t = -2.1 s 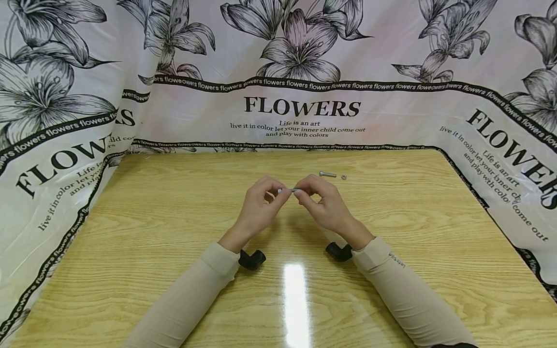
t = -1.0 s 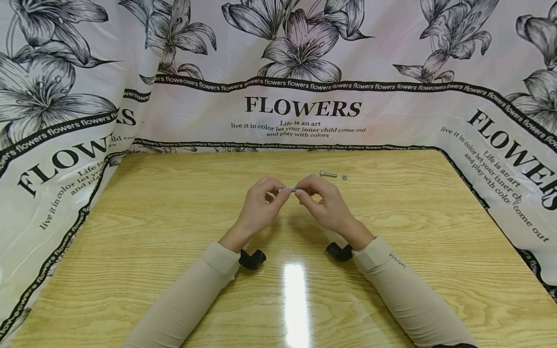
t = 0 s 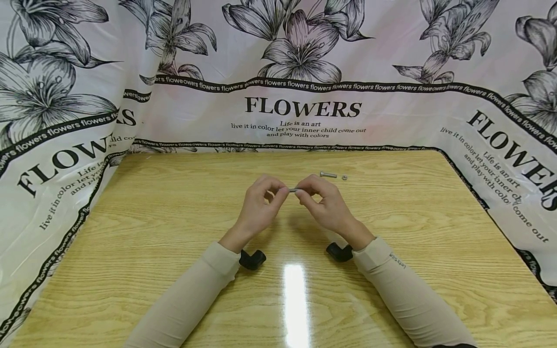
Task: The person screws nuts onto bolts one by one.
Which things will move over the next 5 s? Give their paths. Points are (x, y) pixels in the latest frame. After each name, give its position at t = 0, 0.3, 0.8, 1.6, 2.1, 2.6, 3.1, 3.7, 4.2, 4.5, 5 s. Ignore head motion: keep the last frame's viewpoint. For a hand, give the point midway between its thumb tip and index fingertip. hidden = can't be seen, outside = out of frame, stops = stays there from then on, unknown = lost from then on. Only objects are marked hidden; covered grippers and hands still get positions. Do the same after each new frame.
silver bolt: (292, 190) (291, 191) (291, 192) (291, 191) (291, 191) (294, 192) (293, 193) (289, 189) (285, 181) (283, 177) (279, 175)
silver hex nut: (282, 192) (282, 191) (282, 192) (283, 192) (283, 192) (285, 193) (284, 194) (281, 189) (277, 181) (275, 177) (271, 175)
left hand: (292, 191) (294, 191) (292, 193) (293, 192) (292, 194) (292, 195) (292, 195) (288, 192) (284, 183) (282, 178) (278, 177)
right hand: (301, 193) (301, 193) (301, 194) (302, 192) (302, 193) (301, 193) (300, 195) (297, 190) (294, 182) (291, 178) (287, 177)

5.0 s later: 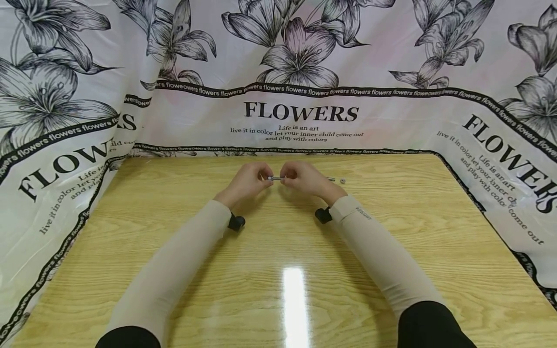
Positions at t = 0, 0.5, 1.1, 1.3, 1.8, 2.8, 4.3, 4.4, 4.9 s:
left hand: (277, 181) (274, 182) (272, 186) (272, 188) (272, 187) (274, 188) (313, 195) (315, 195) (322, 194)
right hand: (286, 180) (284, 181) (282, 185) (282, 186) (282, 186) (288, 190) (323, 198) (325, 198) (332, 196)

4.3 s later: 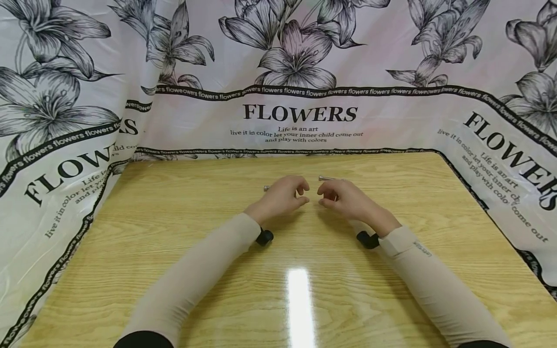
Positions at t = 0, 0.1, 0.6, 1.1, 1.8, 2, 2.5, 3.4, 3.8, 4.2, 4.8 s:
left hand: (312, 195) (315, 195) (322, 194) (323, 192) (325, 186) (326, 184) (327, 178) (328, 182) (326, 185) (328, 181) (327, 180)
right hand: (323, 198) (325, 198) (332, 196) (338, 194) (345, 188) (346, 186) stops

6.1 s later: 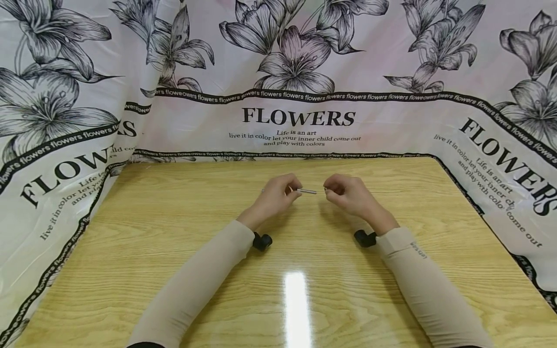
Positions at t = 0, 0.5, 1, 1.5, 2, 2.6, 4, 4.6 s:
silver bolt: (307, 191) (298, 192) (289, 193) (286, 193) (282, 194) (278, 194) stops
silver hex nut: (327, 190) (318, 191) (304, 193) (297, 192) (292, 194) stops
left hand: (306, 191) (297, 192) (289, 193) (284, 194) (280, 195) stops
right hand: (329, 190) (320, 190) (309, 193) (301, 194) (297, 196) (293, 196) stops

